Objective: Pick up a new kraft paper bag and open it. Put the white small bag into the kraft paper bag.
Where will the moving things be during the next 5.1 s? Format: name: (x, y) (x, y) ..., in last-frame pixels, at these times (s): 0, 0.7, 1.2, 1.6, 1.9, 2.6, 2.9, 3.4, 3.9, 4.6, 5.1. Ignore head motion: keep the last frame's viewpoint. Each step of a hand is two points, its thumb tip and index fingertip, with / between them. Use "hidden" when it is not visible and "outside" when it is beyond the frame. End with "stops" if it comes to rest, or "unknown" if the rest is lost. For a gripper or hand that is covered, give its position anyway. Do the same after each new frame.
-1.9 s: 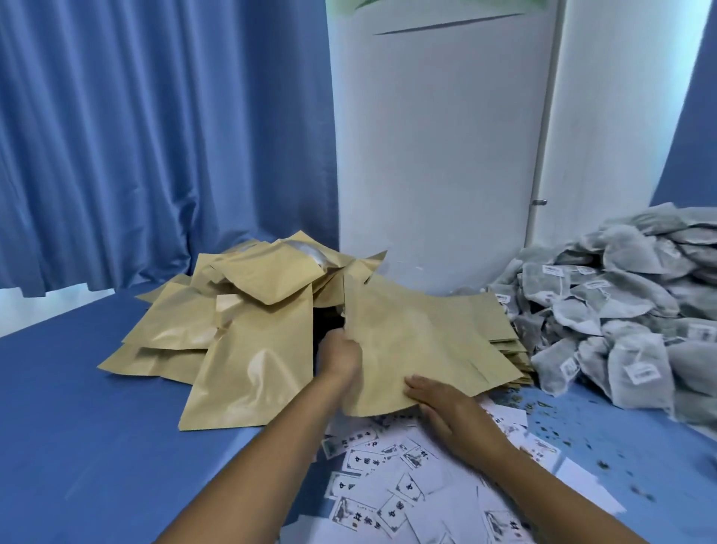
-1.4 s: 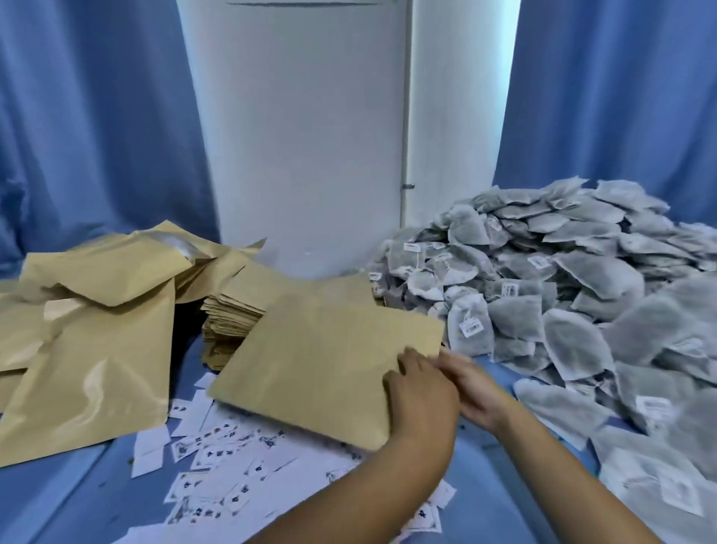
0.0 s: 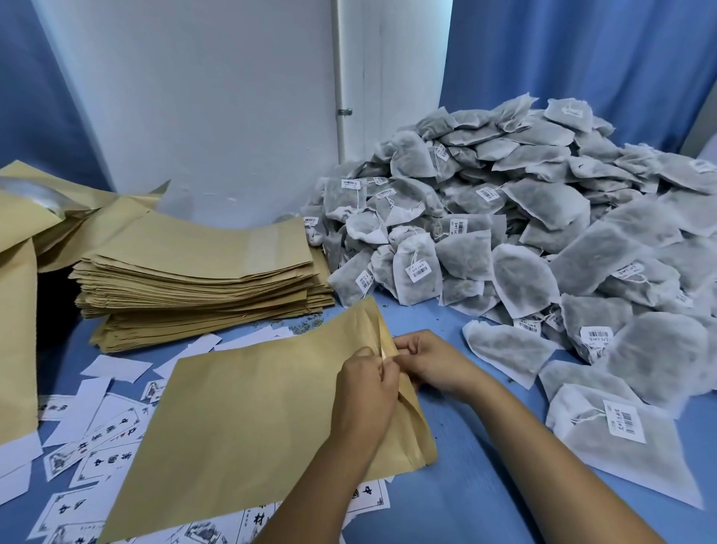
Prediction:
kraft paper bag: (269, 421) (259, 418) (262, 410) (319, 363) (289, 377) (243, 416) (246, 415) (244, 417) (249, 362) (291, 346) (249, 408)
white sachet: (510, 350) (510, 350) (510, 350) (510, 350) (510, 350) (482, 307) (476, 295) (409, 320) hidden hidden hidden
white sachet: (523, 279) (523, 279) (523, 279) (523, 279) (523, 279) (523, 279) (515, 271) (416, 291) hidden hidden hidden
white sachet: (465, 255) (465, 255) (465, 255) (465, 255) (465, 255) (465, 255) (465, 255) (465, 255) (465, 255) (464, 263) (463, 285)
left hand: (384, 358)/(378, 388) (384, 369)/(373, 388) (353, 357)/(346, 374) (412, 377)/(417, 386) (431, 379)/(434, 377) (360, 347)/(367, 326) (371, 359)/(366, 337) (362, 346)/(361, 318) (384, 334)/(405, 295) (374, 337)/(386, 290) (358, 335)/(373, 315)
right hand: (390, 363)/(384, 373) (386, 367)/(389, 379) (380, 353)/(393, 348) (399, 384)/(387, 359) unknown

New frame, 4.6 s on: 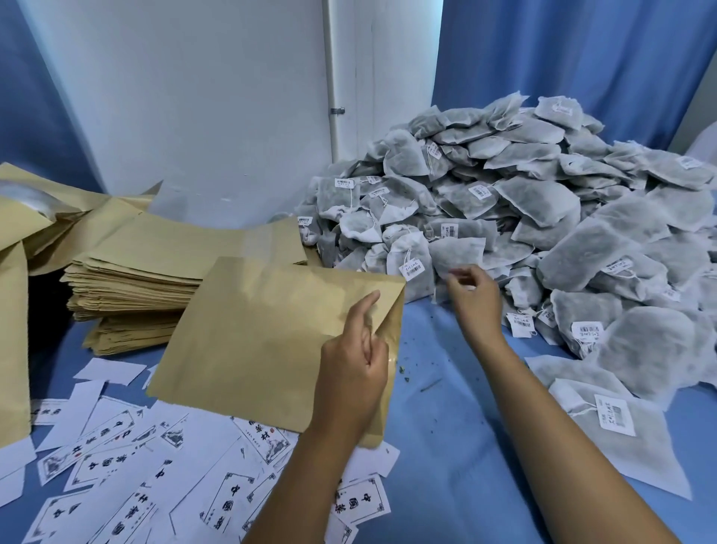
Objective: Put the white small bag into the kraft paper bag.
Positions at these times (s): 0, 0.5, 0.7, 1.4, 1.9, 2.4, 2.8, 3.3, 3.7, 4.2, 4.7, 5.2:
kraft paper bag: (286, 345) (244, 409) (237, 412) (219, 408) (262, 362) (205, 388) (213, 390) (193, 396) (184, 400) (178, 401) (176, 401) (237, 383)
white sachet: (457, 260) (456, 283) (445, 274) (366, 326) hidden hidden hidden hidden hidden hidden hidden hidden
white sachet: hidden hidden (392, 320) (392, 320) (392, 320) (388, 304) (317, 307) hidden hidden hidden hidden hidden
white paper label: hidden hidden hidden hidden hidden hidden hidden (342, 408) (342, 408) (329, 413) (338, 368) hidden
left hand: (369, 335)/(380, 288) (352, 334)/(367, 313) (346, 331)/(361, 309) (336, 323)/(333, 277) (332, 315)/(337, 288) (293, 317)/(290, 293) (312, 314)/(310, 290) (283, 317)/(297, 299) (271, 314)/(282, 296) (268, 315)/(278, 298) (265, 315)/(274, 297) (337, 329)/(351, 309)
right hand: (446, 280)/(442, 280) (451, 289)/(462, 294) (451, 282)/(456, 274) (357, 332)/(363, 328) (339, 362)/(335, 366) (397, 310)/(391, 306) (330, 332)/(317, 332) (382, 339)/(372, 339) (347, 421)/(341, 400) (328, 434)/(321, 402) (344, 357)/(351, 355) (339, 337)/(339, 341)

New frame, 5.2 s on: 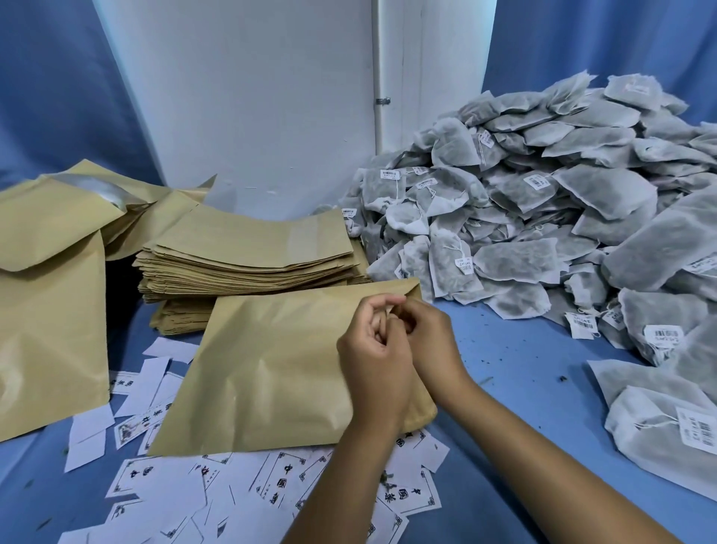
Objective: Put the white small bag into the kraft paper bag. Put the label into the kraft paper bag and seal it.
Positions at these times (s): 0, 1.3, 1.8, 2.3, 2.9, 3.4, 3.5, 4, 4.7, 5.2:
kraft paper bag: (291, 368) (267, 389) (324, 325) (378, 289) (368, 284) (374, 287) (371, 287) (372, 285) (370, 288) (375, 284)
left hand: (388, 321)/(404, 301) (380, 314)/(390, 290) (474, 349)/(466, 320) (394, 328)/(384, 324) (378, 331)/(366, 325) (385, 330)/(374, 329) (382, 331)/(373, 329) (385, 331)/(375, 327) (385, 329)/(374, 325) (402, 339)/(396, 337)
right hand: (387, 330)/(389, 332) (443, 266)/(428, 286) (444, 283)/(429, 286) (462, 290)/(462, 289) (464, 296)/(466, 299) (455, 301)/(469, 307) (448, 305)/(463, 309) (433, 313)/(449, 311) (417, 326)/(429, 320) (421, 318)/(437, 322)

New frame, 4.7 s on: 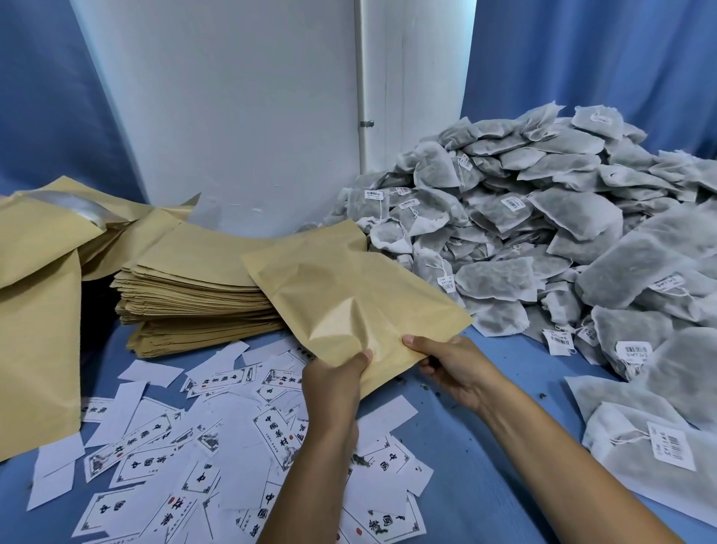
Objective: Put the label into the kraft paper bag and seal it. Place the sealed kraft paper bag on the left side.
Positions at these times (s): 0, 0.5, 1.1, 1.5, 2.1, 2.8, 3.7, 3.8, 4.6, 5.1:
kraft paper bag: (354, 307) (359, 304) (363, 300) (365, 300) (364, 300) (368, 305) (246, 266) (163, 295) outside outside
left hand: (369, 348)/(358, 345) (385, 359)/(379, 357) (384, 367)/(384, 380) (384, 366)/(381, 383) (384, 362)/(382, 378) (384, 379)/(368, 389) (247, 347)/(225, 306) (144, 389)/(126, 348) outside outside
right hand: (400, 344)/(412, 339) (404, 337)/(420, 341) (391, 359)/(392, 348) (402, 345)/(405, 339) (421, 329)/(426, 328) (459, 317)/(463, 317) (352, 305)/(353, 303) (268, 321)/(269, 316) outside (158, 298)/(183, 271)

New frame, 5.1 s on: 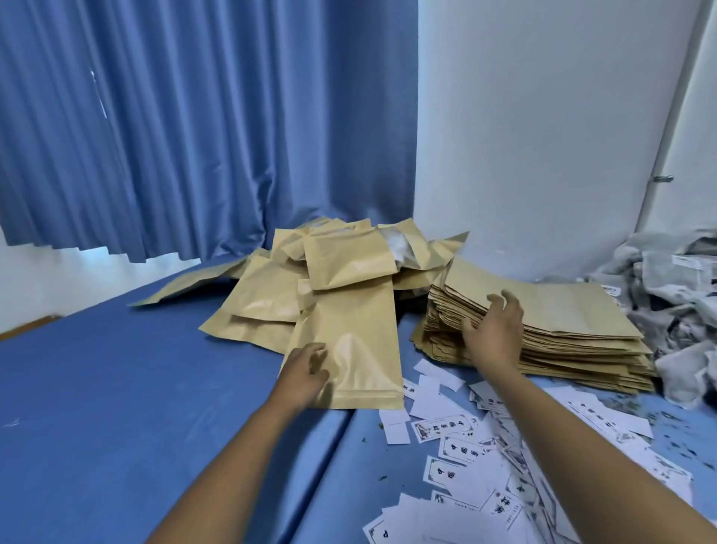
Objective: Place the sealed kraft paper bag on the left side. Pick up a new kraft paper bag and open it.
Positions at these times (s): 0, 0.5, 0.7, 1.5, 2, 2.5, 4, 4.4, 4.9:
kraft paper bag: (538, 303) (540, 313) (531, 316) (546, 424) (531, 446) (509, 469) (536, 422) (561, 413) (503, 447)
left hand: (322, 375)/(323, 349) (416, 358)/(420, 343) (445, 344)/(445, 352) outside outside outside outside outside outside
right hand: (465, 317)/(486, 300) (498, 357)/(498, 317) (527, 377)/(505, 345) outside outside outside unknown

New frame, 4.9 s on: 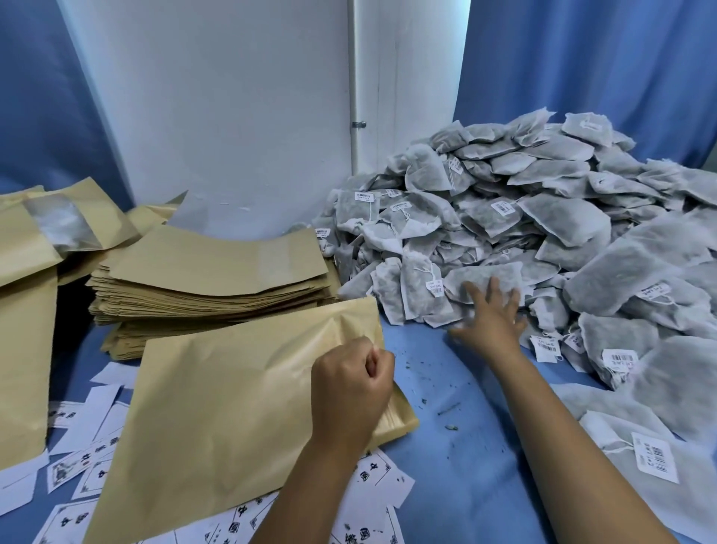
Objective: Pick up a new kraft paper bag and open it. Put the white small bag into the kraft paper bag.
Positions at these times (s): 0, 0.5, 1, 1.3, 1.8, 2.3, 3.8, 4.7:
kraft paper bag: (241, 415) (234, 411) (227, 419) (230, 415) (227, 399) (260, 386) (224, 380) (290, 380)
white sachet: (484, 278) (459, 305) (429, 340) (427, 325) hidden hidden hidden hidden
white sachet: (485, 323) (485, 323) (485, 323) (485, 323) (485, 323) (452, 357) hidden hidden
white sachet with barcode tag: (425, 287) (425, 287) (425, 287) (425, 287) (425, 287) (425, 287) (390, 342) hidden
left hand: (367, 349)/(363, 376) (359, 344)/(352, 369) (353, 344)/(348, 371) (354, 341)/(347, 368) (366, 341)/(357, 374) (370, 335)/(363, 371) (331, 328)/(328, 362) (385, 339)/(372, 375)
right hand: (449, 336)/(465, 290) (488, 307)/(481, 308) (449, 366)/(427, 326) (446, 332)/(443, 317) (366, 357)/(366, 363) (372, 373)/(371, 380) (399, 357)/(397, 315) (369, 385)/(373, 400)

